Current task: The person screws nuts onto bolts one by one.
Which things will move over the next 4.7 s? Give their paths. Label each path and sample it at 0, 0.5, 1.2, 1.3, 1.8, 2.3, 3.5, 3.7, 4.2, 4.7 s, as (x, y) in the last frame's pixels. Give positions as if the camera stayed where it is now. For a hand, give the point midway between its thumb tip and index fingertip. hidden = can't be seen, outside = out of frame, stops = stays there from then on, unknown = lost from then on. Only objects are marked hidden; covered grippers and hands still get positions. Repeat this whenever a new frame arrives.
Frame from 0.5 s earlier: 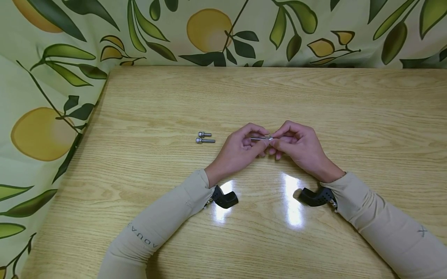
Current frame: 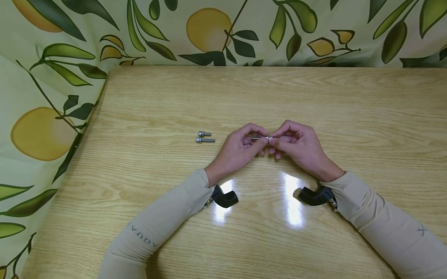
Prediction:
long silver bolt with nut: (263, 139) (263, 138) (263, 138) (263, 138) (263, 139) (263, 140) (242, 133) (230, 138) (203, 144) hidden
left hand: (271, 138) (271, 139) (271, 138) (272, 139) (271, 139) (273, 142) (244, 134) (228, 138) (200, 145) unknown
right hand: (275, 140) (274, 140) (275, 140) (275, 140) (275, 140) (274, 140) (249, 140) (236, 142) (212, 146) unknown

